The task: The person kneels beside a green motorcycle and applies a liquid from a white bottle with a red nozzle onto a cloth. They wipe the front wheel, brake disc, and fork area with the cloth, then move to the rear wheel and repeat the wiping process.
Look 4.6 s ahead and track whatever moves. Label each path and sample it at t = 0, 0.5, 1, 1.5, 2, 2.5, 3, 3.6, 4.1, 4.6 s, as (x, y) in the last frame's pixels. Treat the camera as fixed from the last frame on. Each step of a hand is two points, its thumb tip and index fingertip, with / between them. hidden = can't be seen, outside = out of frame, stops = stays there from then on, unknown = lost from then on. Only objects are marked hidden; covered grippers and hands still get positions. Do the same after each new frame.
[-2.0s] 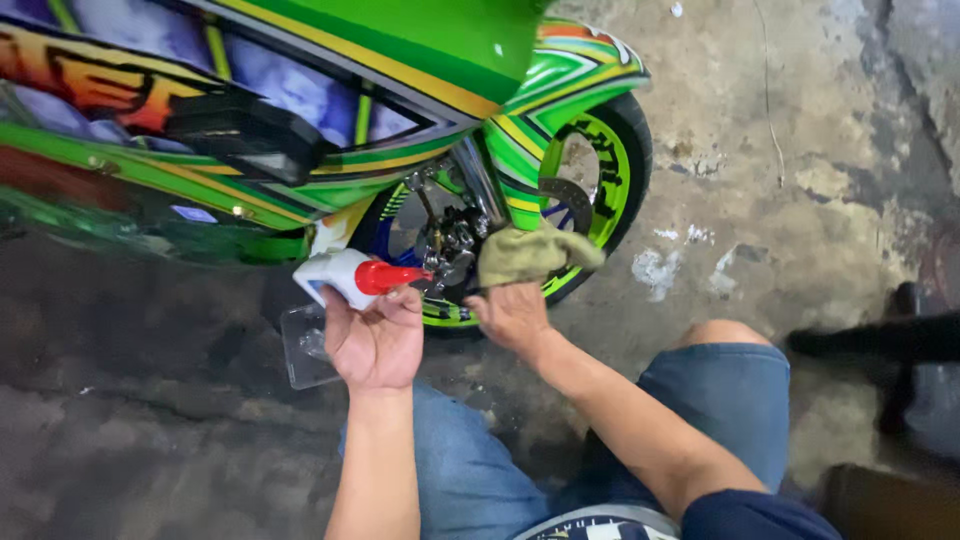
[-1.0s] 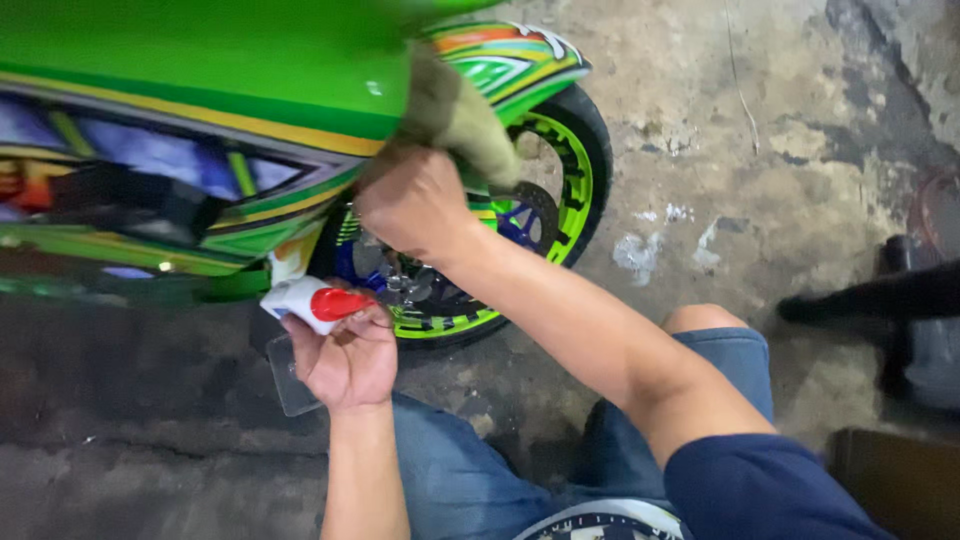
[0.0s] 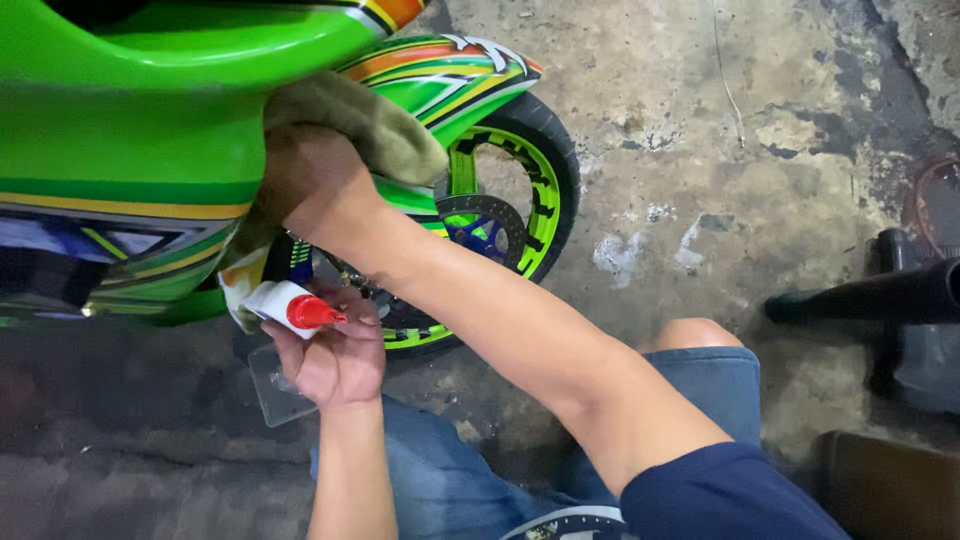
white bottle with red nozzle: (291, 307) (304, 300) (288, 304) (277, 321) (272, 322) (276, 323) (268, 325) (279, 314) (277, 320) (286, 313)
olive-green cloth: (367, 125) (394, 109) (386, 152) (379, 199) (412, 123) (406, 162) (479, 268) (437, 218) (409, 170) (454, 107)
left hand: (263, 329)/(292, 290) (274, 325)/(304, 284) (258, 326)/(282, 287) (242, 343)/(274, 304) (241, 347)/(276, 305) (247, 345)/(276, 308) (236, 347)/(272, 308) (249, 334)/(280, 299) stops
right hand: (263, 186)/(263, 179) (222, 108)/(216, 72) (235, 130)/(200, 48) (370, 224)/(360, 175) (351, 205)/(347, 180) (392, 245)/(387, 225) (445, 286)/(445, 276) (412, 275)/(403, 235) (398, 219)/(409, 195) (415, 160)/(423, 142)

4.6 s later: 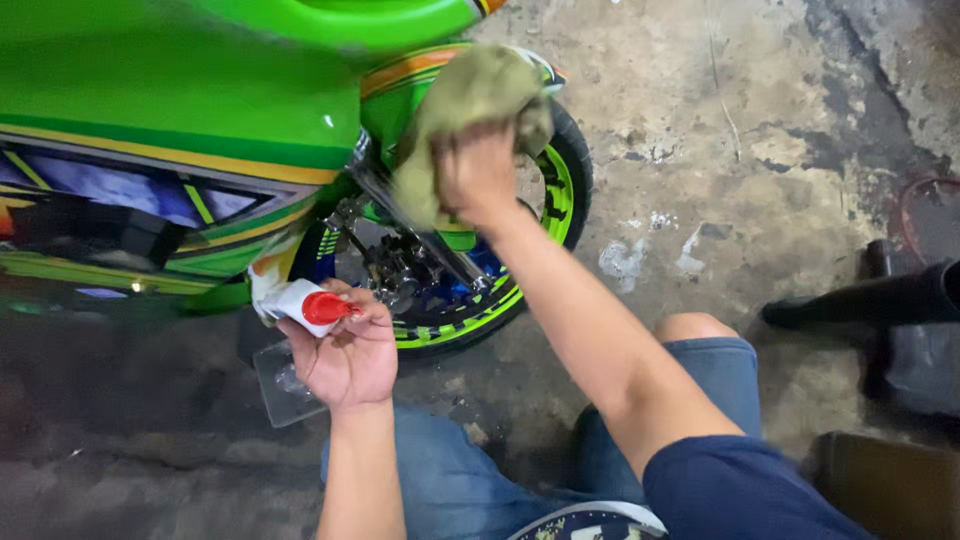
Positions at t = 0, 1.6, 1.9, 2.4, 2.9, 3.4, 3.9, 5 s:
white bottle with red nozzle: (310, 306) (348, 285) (352, 290) (331, 299) (328, 294) (292, 314) (267, 325) (307, 301)
olive-green cloth: (473, 112) (531, 3) (481, 84) (539, 5) (408, 109) (402, 135) (444, 103) (485, 136)
left hand: (276, 331)/(305, 292) (315, 302)/(349, 268) (321, 303)/(349, 268) (302, 316)/(332, 282) (297, 315)/(328, 278) (262, 338)/(293, 296) (230, 349)/(261, 302) (277, 324)/(301, 288)
right hand: (434, 162)/(441, 146) (465, 18)/outside (447, 28)/outside (398, 58)/(368, 54) (436, 76)/(331, 56) (370, 105)/(269, 77) (362, 154)/(304, 137) (520, 127)/(492, 73)

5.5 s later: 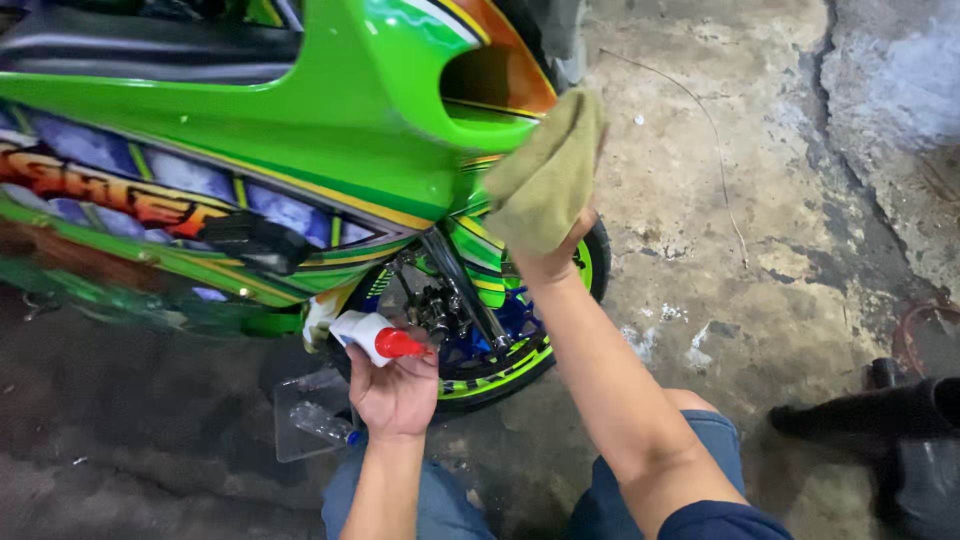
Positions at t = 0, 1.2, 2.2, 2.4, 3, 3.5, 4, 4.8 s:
white bottle with red nozzle: (377, 339) (299, 382) (190, 409) (179, 423) (234, 383) (302, 349) (338, 333) (318, 344)
olive-green cloth: (546, 172) (389, 301) (323, 313) (295, 323) (345, 304) (411, 266) (487, 204) (325, 233)
left hand: (347, 352)/(371, 320) (267, 399)/(307, 354) (163, 437)/(198, 398) (148, 451)/(188, 405) (201, 408)/(233, 365) (270, 370)/(301, 331) (309, 352)/(339, 321) (293, 361)/(318, 324)
right hand: (476, 181)/(498, 146) (457, 183)/(404, 168) (369, 235)/(323, 225) (300, 276)/(278, 273) (401, 241)/(350, 226) (490, 233)/(445, 200) (415, 246)/(422, 204) (377, 233)/(350, 207)

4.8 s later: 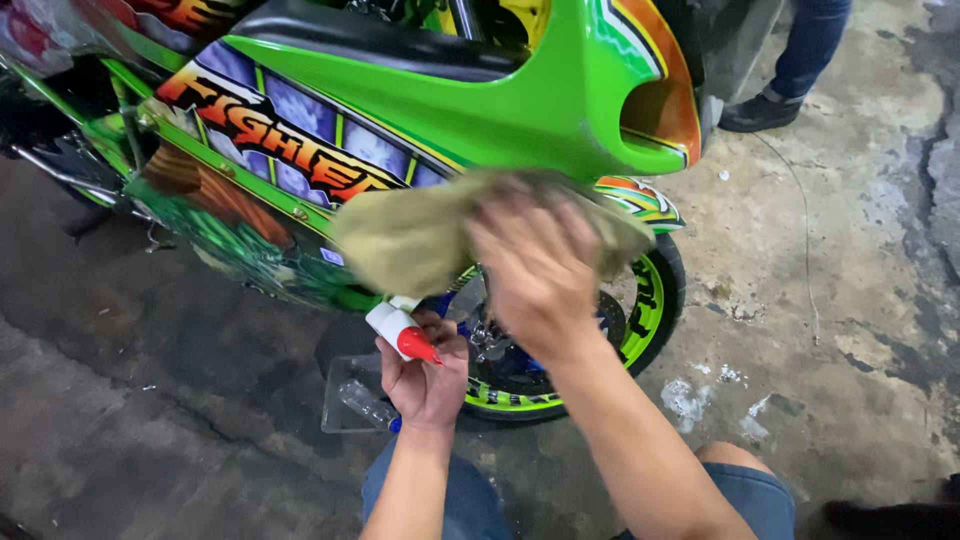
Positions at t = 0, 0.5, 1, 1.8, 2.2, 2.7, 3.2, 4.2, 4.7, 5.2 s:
white bottle with red nozzle: (401, 333) (502, 350) (625, 312) (768, 229) outside outside outside outside outside outside
olive-green cloth: (450, 233) (639, 401) (679, 330) (755, 363) outside outside outside outside outside outside
left hand: (377, 343)/(404, 315) (471, 349)/(510, 331) (593, 301)/(629, 298) (718, 214)/(763, 211) outside outside outside outside outside outside
right hand: (495, 242)/(477, 213) (674, 361)/(641, 356) (719, 337)/(685, 311) (771, 374)/(722, 355) outside outside outside outside outside outside

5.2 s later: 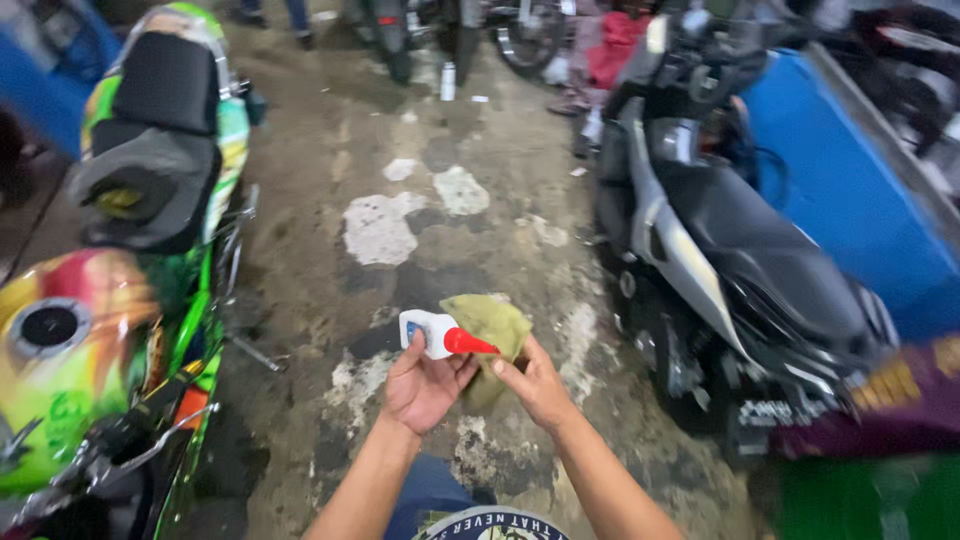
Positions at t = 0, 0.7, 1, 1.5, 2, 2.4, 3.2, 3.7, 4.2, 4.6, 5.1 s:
white bottle with red nozzle: (439, 336) (362, 188) (316, 142) (269, 36) outside outside outside (16, 8) (83, 79) (132, 72) (108, 77)
olive-green cloth: (489, 336) (407, 184) (368, 123) (334, 24) outside outside outside (35, 7) (5, 16) (30, 67) (87, 101)
left hand: (418, 334)/(447, 322) (343, 190)/(360, 185) (298, 143)/(309, 140) (261, 36)/(251, 36) outside outside outside (21, 2)/(13, 15) (92, 77)/(83, 89) (144, 69)/(130, 78) (118, 73)/(113, 87)
right hand: (500, 358)/(494, 333) (410, 175)/(401, 173) (372, 107)/(361, 110) (332, 20)/(324, 27) outside outside outside (12, 2)/(17, 15) outside/(2, 29) (13, 63)/(23, 79) (72, 100)/(82, 112)

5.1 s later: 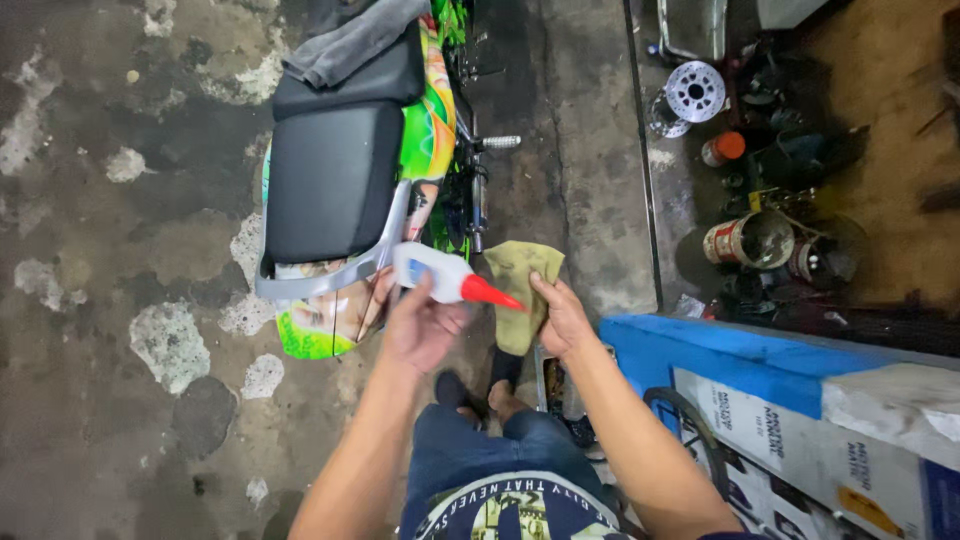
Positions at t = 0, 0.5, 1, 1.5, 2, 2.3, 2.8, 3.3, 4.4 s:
white bottle with red nozzle: (449, 279) (507, 332) (499, 311) (490, 300) (470, 287) (467, 276) stops
olive-green cloth: (521, 288) (519, 317) (493, 276) (443, 246) (456, 257) (499, 256) (446, 182) stops
left hand: (424, 275)/(443, 266) (490, 328)/(501, 327) (483, 310)/(490, 307) (476, 301)/(486, 292) (450, 287)/(456, 277) (452, 279)/(460, 269) stops
right hand: (533, 279)/(523, 270) (518, 331)/(512, 323) (482, 287)/(481, 292) (443, 252)/(439, 248) (449, 273)/(445, 267) (489, 255)/(490, 251) (468, 183)/(458, 173) (446, 202)/(449, 196) (432, 196)/(438, 185)

